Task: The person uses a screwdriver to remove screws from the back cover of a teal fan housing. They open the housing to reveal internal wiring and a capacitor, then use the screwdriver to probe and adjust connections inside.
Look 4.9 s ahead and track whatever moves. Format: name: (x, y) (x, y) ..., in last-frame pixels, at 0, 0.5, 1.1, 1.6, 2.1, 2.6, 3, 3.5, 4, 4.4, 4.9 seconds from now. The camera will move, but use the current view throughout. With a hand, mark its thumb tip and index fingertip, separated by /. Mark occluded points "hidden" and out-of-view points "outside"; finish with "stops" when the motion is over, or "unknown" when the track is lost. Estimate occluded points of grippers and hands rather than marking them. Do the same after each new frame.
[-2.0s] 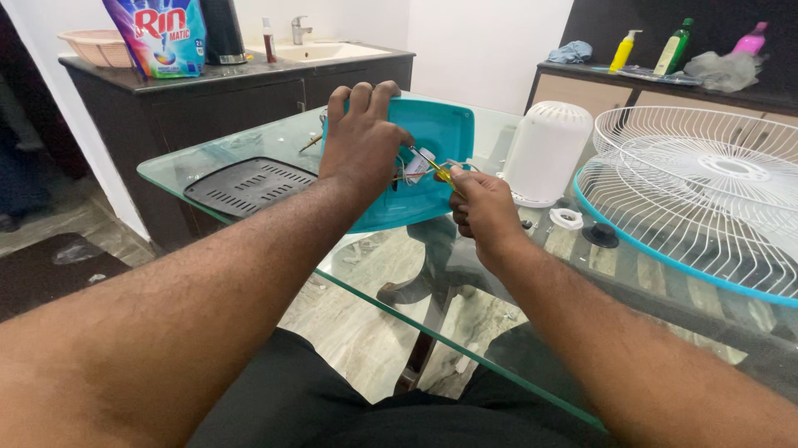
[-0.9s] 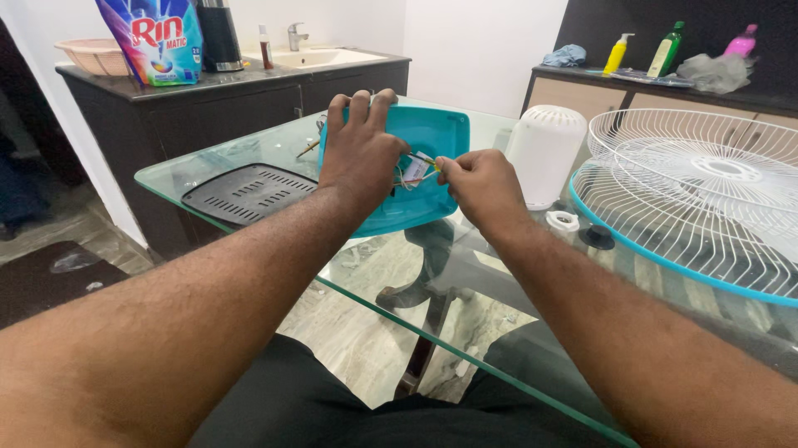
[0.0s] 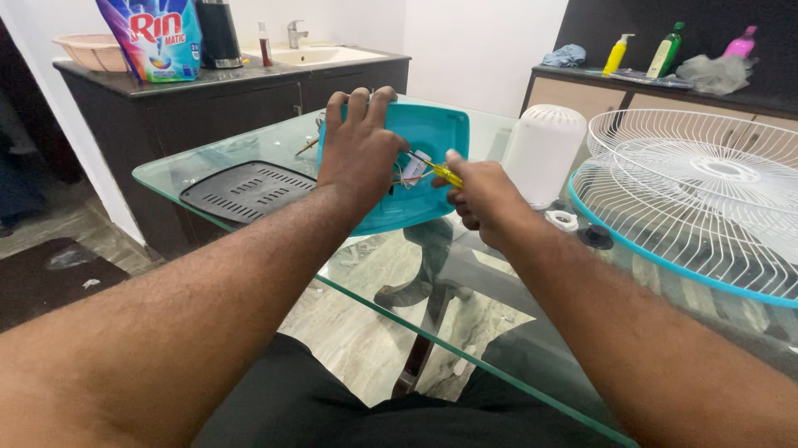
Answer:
right hand: (451, 153)/(435, 185) (435, 164)/(443, 156) (435, 174)/(442, 177) (441, 168)/(444, 181) (439, 165)/(447, 174) (449, 160)/(444, 171) (452, 155)/(444, 173) (436, 158)/(444, 156) (447, 145)/(439, 173) (434, 155)/(440, 150) (444, 150)/(437, 153)

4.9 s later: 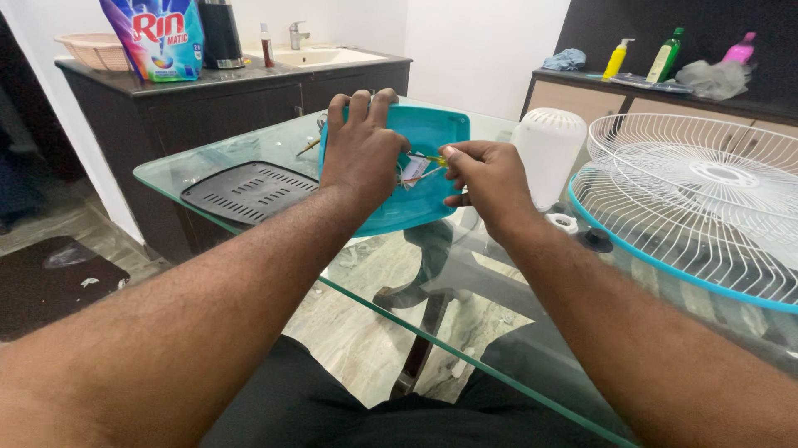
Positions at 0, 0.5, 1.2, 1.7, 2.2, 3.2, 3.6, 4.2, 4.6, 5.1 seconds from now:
yellow-handled screwdriver: (441, 159) (443, 167) (429, 175) (447, 166) stops
right hand: (445, 152)/(439, 156) (457, 143)/(446, 186) (424, 179)/(432, 170) (447, 163)/(451, 172) (449, 159)/(451, 172) (445, 160)/(448, 164) (438, 160)/(443, 168) (445, 149)/(453, 162) (437, 160)/(451, 153) (441, 173)/(451, 164)

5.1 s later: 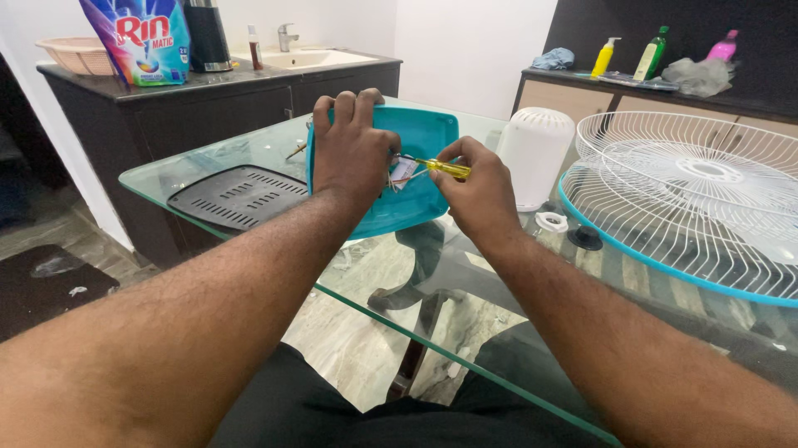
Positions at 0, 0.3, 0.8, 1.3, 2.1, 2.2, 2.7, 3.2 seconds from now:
yellow-handled screwdriver: (433, 164) (431, 167) (433, 166) (430, 171) (444, 184) (444, 187) (443, 198) (442, 198)
right hand: (432, 173)/(442, 165) (439, 160)/(443, 166) (437, 153)/(436, 164) (434, 161)/(440, 167) (447, 179)/(450, 183) (451, 185)/(453, 188) (450, 196)/(450, 197) (448, 198)/(450, 198)

